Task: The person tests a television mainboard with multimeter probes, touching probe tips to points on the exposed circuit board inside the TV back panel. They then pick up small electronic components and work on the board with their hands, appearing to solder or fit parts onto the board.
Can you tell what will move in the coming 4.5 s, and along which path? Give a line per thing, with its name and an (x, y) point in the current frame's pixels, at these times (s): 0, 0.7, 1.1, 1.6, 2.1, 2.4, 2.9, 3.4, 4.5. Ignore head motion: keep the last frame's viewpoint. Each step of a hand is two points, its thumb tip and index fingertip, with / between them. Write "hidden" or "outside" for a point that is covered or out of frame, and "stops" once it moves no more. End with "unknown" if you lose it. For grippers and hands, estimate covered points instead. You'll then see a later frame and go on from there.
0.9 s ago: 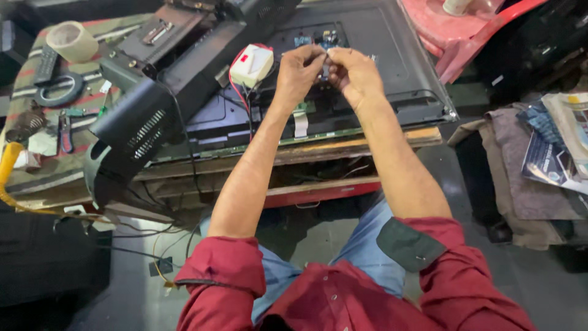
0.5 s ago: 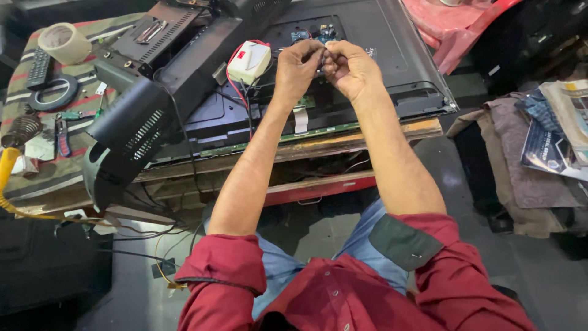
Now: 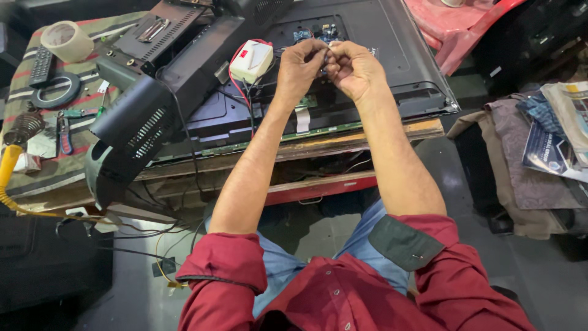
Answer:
small electronic component: (327, 53) (328, 51) (330, 53) (329, 50) (336, 58) (337, 64) stops
left hand: (325, 49)/(329, 49) (324, 51)/(324, 56) (328, 54)/(329, 58) (327, 50)/(326, 56) (334, 59)/(334, 61) (332, 60)/(332, 61) (334, 63)/(333, 62) stops
right hand: (333, 46)/(333, 43) (331, 56)/(326, 48) (334, 57)/(331, 51) (334, 52)/(332, 47) (342, 60)/(339, 55) (344, 66)/(340, 66) stops

